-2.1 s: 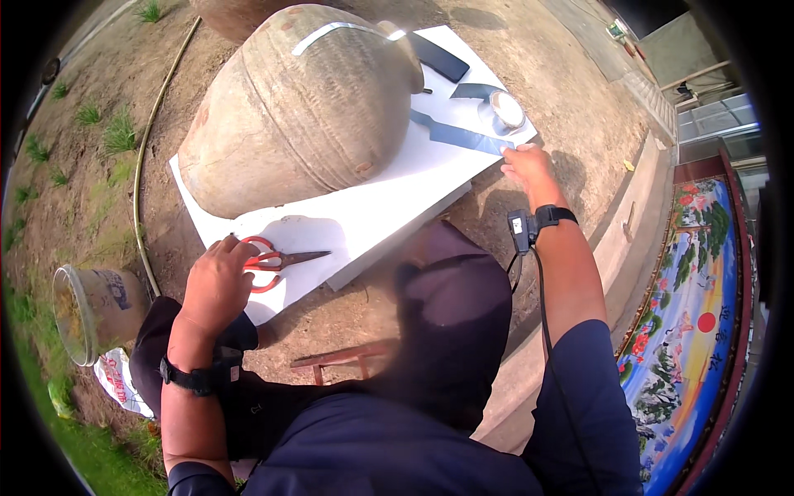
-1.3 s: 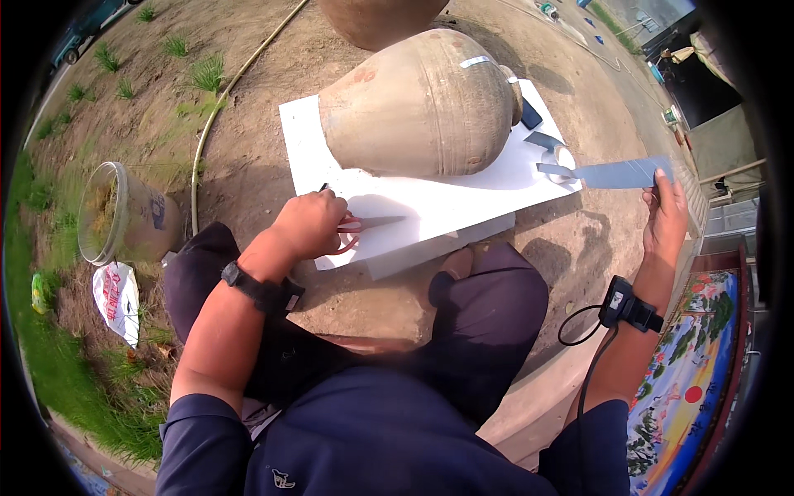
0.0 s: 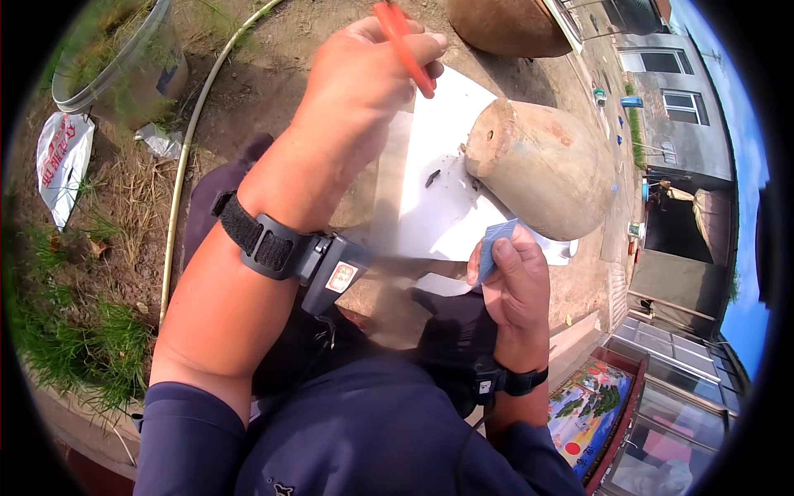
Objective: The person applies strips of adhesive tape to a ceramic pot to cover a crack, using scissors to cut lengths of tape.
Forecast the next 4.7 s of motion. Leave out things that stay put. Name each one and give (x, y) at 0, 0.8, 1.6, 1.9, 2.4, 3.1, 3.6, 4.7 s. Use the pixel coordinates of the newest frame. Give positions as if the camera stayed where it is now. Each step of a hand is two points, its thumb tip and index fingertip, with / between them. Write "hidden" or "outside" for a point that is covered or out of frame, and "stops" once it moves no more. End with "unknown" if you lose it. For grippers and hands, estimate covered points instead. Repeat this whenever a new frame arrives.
red-handled scissors: (395, 27) (489, 161) (436, 84) (434, 77) (455, 109) (482, 187) (489, 217) (472, 174)
strip of silver duct tape: (486, 260) (484, 260) (488, 286) (499, 287) (527, 280) (523, 245) (511, 262) (529, 242)
left hand: (450, 37)/(431, 40) (496, 213)/(480, 198) (473, 121)/(456, 110) (466, 113)/(452, 104) (469, 148)/(460, 126) (495, 245)/(495, 207) (485, 265)/(490, 238) (475, 224)/(472, 202)
right hand: (505, 238)/(482, 233) (502, 230)/(486, 219) (494, 261)/(479, 246) (507, 252)/(492, 247) (541, 241)/(526, 237) (562, 218)/(550, 205) (562, 242)/(554, 219) (591, 269)/(586, 252)

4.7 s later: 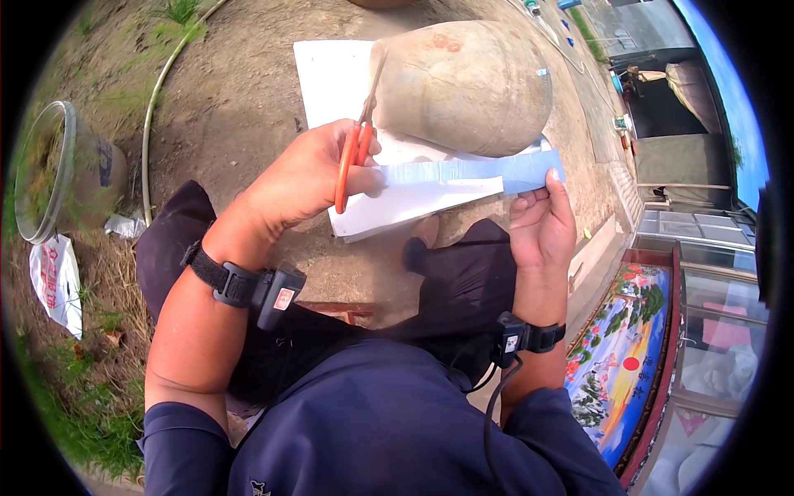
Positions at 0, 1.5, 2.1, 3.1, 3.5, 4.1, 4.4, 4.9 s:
red-handled scissors: (361, 130) (323, 101) (287, 116) (326, 237) (317, 284) (326, 293) (331, 291) (332, 289)
strip of silver duct tape: (465, 171) (492, 186) (419, 182) (402, 190) (408, 193) (411, 187) stops
left hand: (381, 178)/(373, 157) (356, 151)/(355, 120) (327, 154)/(316, 121) (356, 263)/(345, 234) (325, 309)/(317, 285) (325, 319)/(319, 297) (335, 313)/(324, 295) (336, 313)/(324, 294)
right hand: (554, 173)/(543, 156) (549, 210)/(541, 223) (457, 180)/(453, 170) (363, 213)/(349, 213) (385, 225)/(375, 211) (395, 216)/(380, 189) (396, 216)/(381, 189) (393, 218)/(383, 203)

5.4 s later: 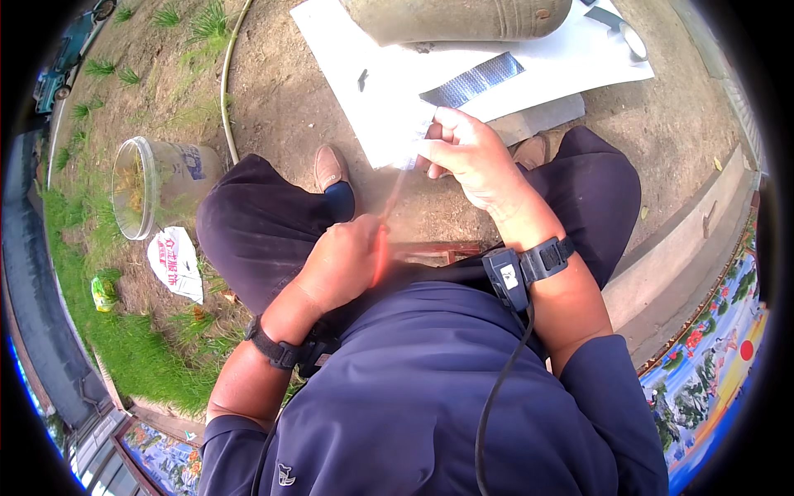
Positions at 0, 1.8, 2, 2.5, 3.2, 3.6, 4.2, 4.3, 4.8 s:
right hand: (416, 139)/(406, 122) (411, 141)/(404, 114) (409, 144)/(404, 107) (409, 147)/(403, 112) (408, 147)/(401, 111) (407, 152)/(399, 114) (411, 160)/(400, 116) stops

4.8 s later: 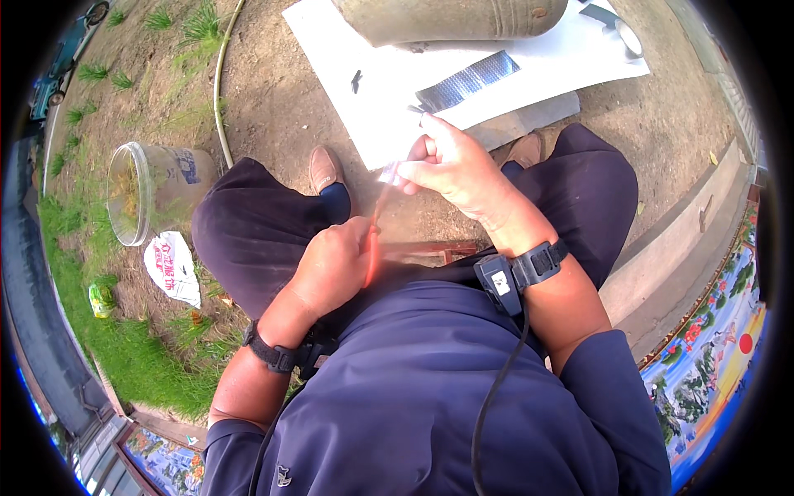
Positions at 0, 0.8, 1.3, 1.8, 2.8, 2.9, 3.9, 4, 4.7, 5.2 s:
strip of silver duct tape: (426, 102) (421, 107) (420, 108) (420, 108) (414, 117) (414, 117) (407, 124) (404, 124) (402, 122) (411, 121)
right hand: (404, 164)/(396, 115) (398, 174)/(395, 111) (398, 182)/(394, 115) (397, 181)/(393, 115) (402, 166)/(394, 120) (402, 169)/(395, 120) (400, 180)/(394, 118) (398, 183)/(390, 120) (398, 185)/(390, 117) (410, 147)/(400, 129)

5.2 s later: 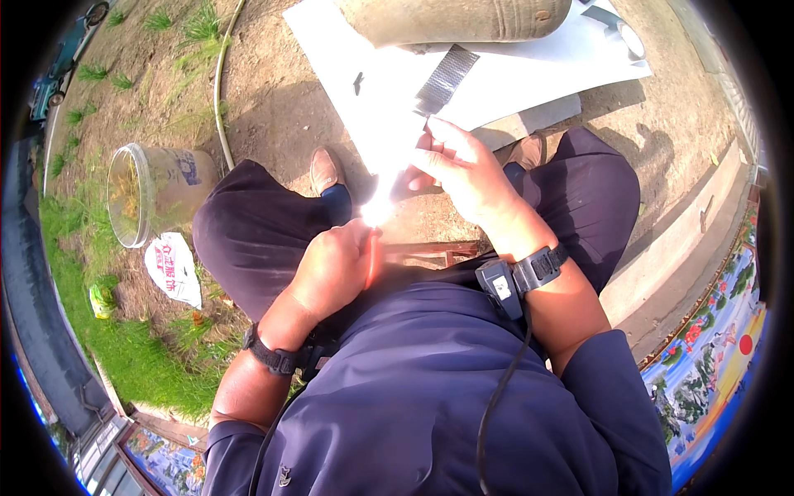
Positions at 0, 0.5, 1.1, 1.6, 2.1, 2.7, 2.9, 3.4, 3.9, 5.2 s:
strip of silver duct tape: (413, 124) (406, 128) (405, 130) (405, 131) (399, 135) (403, 133) (407, 133) (401, 138) stops
right hand: (411, 150)/(401, 132) (405, 166)/(401, 125) (402, 166)/(395, 130) (403, 165)/(399, 139) (403, 171)/(395, 129) (401, 167)/(394, 127) (407, 148)/(396, 125) (402, 159)/(401, 142) (402, 162)/(403, 150) (408, 155)/(402, 130)

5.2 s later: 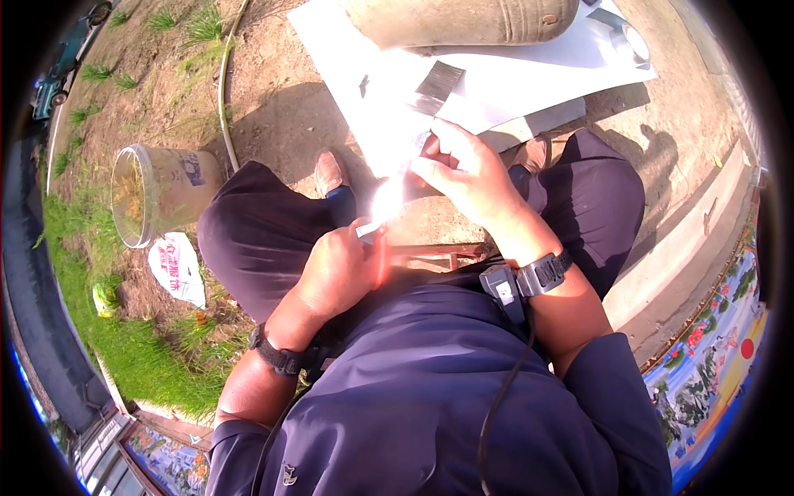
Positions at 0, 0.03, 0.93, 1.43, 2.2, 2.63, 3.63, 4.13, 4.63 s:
right hand: (415, 160)/(409, 134) (415, 160)/(409, 135) (412, 159)/(409, 136) (410, 161)/(407, 127) (410, 168)/(403, 122) (413, 172)/(403, 127) (405, 173)/(402, 124) stops

